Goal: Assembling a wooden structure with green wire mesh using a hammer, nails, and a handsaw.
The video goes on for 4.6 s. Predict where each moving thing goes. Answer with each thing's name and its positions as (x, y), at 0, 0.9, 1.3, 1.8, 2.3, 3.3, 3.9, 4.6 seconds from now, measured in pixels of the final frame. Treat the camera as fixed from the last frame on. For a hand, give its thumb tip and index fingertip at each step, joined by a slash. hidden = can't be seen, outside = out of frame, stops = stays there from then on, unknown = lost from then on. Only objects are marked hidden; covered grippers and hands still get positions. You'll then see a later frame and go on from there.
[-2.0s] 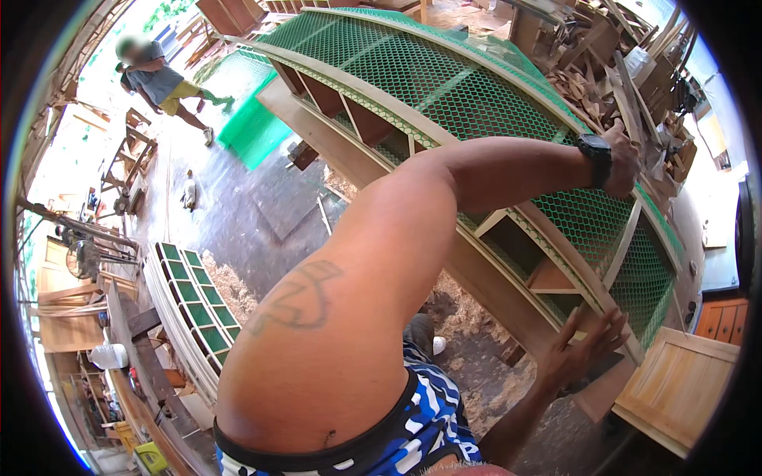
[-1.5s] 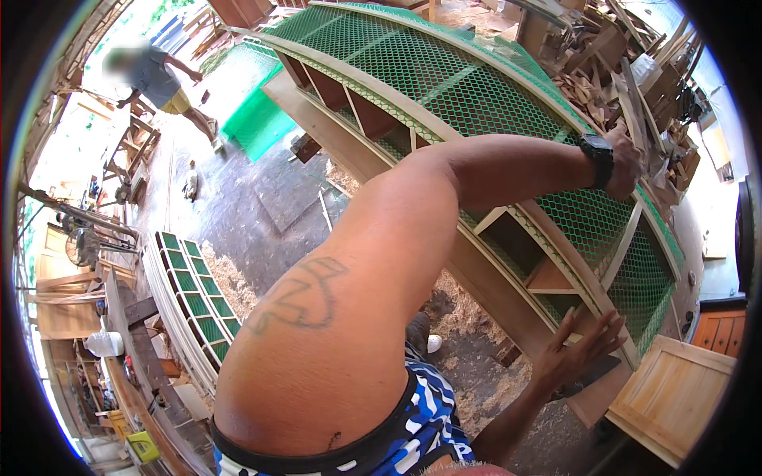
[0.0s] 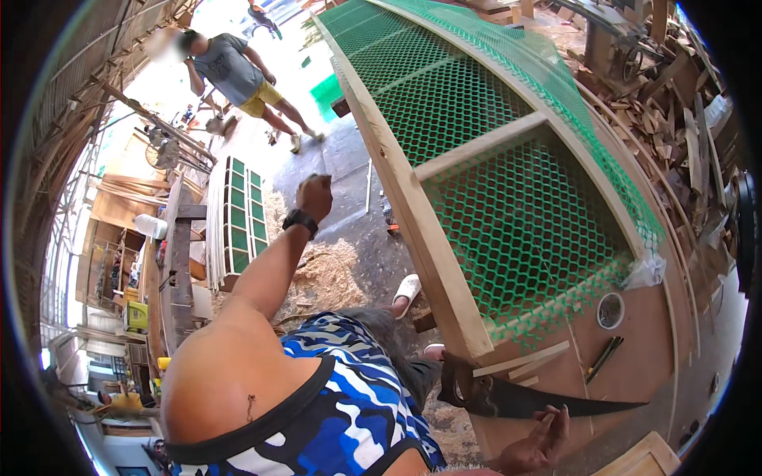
left hand: (326, 179)/(330, 181) (332, 281)/(333, 279) (335, 300)/(336, 298) (338, 332)/(346, 330) (302, 354)/(309, 352) (314, 318)/(318, 318) (318, 311)/(326, 310) (338, 223)/(349, 218)
right hand: (547, 434)/(566, 415) (546, 401)/(553, 391) (553, 384)/(559, 373) (555, 395)/(570, 378) (475, 296)/(509, 273) (462, 435)/(497, 437) (454, 380)/(479, 374) (532, 348)/(547, 345)

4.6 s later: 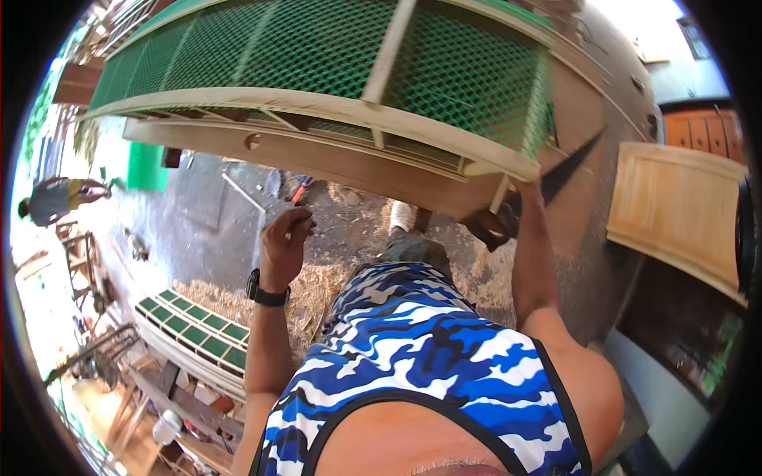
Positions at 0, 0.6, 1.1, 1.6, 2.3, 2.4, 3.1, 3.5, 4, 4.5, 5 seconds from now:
long wooden strip: (257, 1) (257, 1) (287, 6) (268, 31) (263, 34) (264, 35) (256, 39) (287, 37) (294, 24) (272, 16) (266, 15)
left hand: (304, 224)/(307, 210) (272, 71)/(280, 54) outside outside outside outside outside (257, 0)/outside outside stops
right hand: (501, 163)/(508, 151) (581, 77)/(586, 67) (444, 2)/outside (436, 15)/outside (439, 16)/outside (439, 16)/outside (440, 26)/outside (445, 19)/outside (452, 17)/(447, 3) (438, 9)/(445, 5) (442, 10)/outside

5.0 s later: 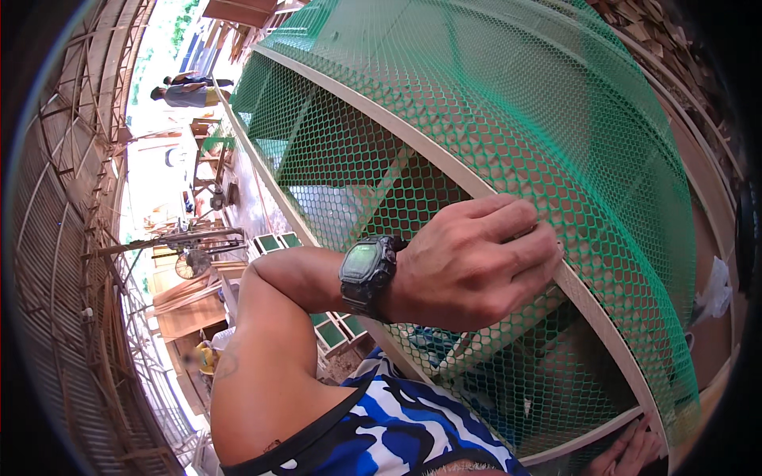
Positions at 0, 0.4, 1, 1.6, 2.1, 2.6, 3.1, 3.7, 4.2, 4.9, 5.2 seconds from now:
short wooden strip: (583, 438) (583, 438) (583, 438) (578, 440) (580, 446) (474, 401) (499, 361) (501, 358) (498, 358) (492, 361) (478, 367)
long wooden strip: (512, 214) (503, 192) (466, 176) (563, 317) (575, 316) (530, 325) (533, 325) hidden hidden hidden hidden
left hand: (521, 273)/(551, 252) (521, 274)/(541, 251) (524, 264)/(508, 261) (533, 299)/(509, 255) (532, 272)/(507, 256) (511, 311)/(500, 302) (523, 314)/(512, 294) (524, 319)/(515, 294) (520, 318)/(513, 296) (534, 314)/(520, 282) (540, 333)/(533, 274)
right hand: (634, 424)/(649, 410) (636, 419)/(652, 406) (644, 426)/(661, 404) (580, 449)/(593, 433) (566, 460)/(583, 449) (447, 428)/(461, 413) (460, 380)/(488, 364) (463, 374)/(484, 365) (468, 381)/(477, 379) (439, 398)/(461, 395) (405, 415)/(423, 417)

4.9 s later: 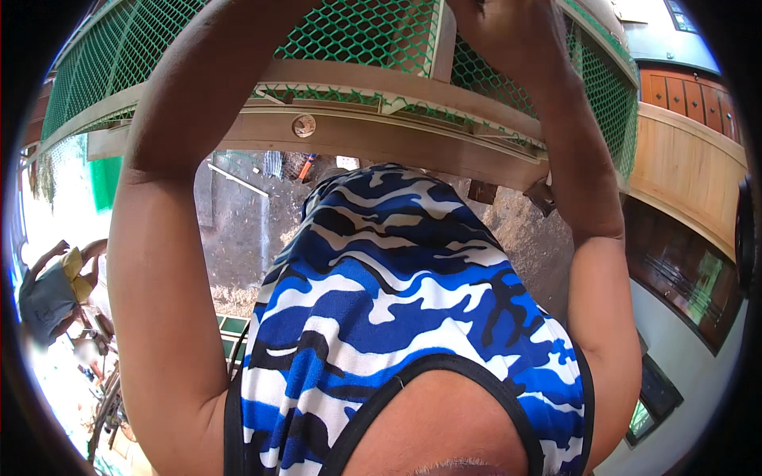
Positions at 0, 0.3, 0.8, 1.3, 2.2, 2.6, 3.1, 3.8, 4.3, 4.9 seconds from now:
short wooden strip: (445, 36) (443, 17) (436, 5) stops
right hand: outside (451, 61)/(468, 16) outside outside outside outside (534, 5)/outside (589, 17)/(589, 15) stops

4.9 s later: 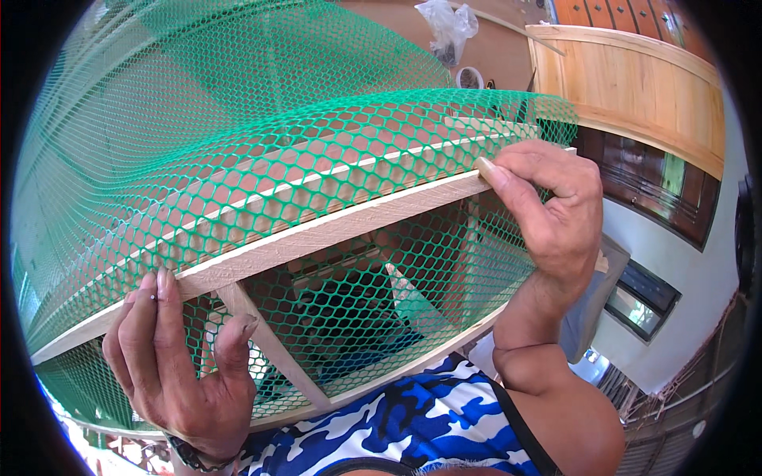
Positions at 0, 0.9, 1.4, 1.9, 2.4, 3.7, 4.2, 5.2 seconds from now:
long wooden strip: (202, 277) (206, 276) (221, 264) (228, 255) (233, 249) (225, 250) (223, 252) (211, 268)
left hand: (243, 318)/(160, 278) (212, 311)/(162, 277) (172, 309)/(162, 269) (161, 315)/(153, 274) (154, 323)/(141, 286) (150, 312)/(139, 276) (153, 312)/(143, 277) (155, 302)/(145, 267)
right hand: (497, 171)/(496, 171) (519, 164)/(515, 159) (571, 136)/(572, 123) (608, 134)/(609, 124) (619, 140)/(621, 126) (599, 137)/(603, 124) (580, 143)/(582, 134) (501, 198)/(494, 187)

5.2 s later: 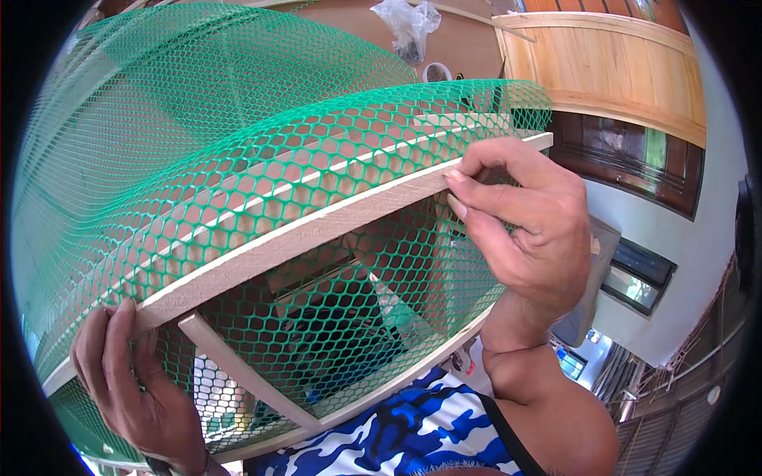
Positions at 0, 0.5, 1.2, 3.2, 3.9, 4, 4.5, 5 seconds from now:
long wooden strip: (167, 303) (170, 339) (431, 286) (475, 327) hidden hidden hidden hidden
left hand: (130, 337)/(115, 304) (133, 343)/(113, 314) (427, 221)/(425, 183) (313, 451)/(299, 447) (325, 359)/(323, 357) (323, 356)/(322, 353) (319, 349)/(318, 351) (315, 354)/(311, 355)
right hand: (470, 195)/(460, 185) (480, 202)/(459, 182) (620, 306)/(611, 289) (455, 207)/(457, 204) (332, 337)/(326, 330) (307, 319)/(303, 311) (250, 255)/(247, 249) (235, 244)/(232, 237)

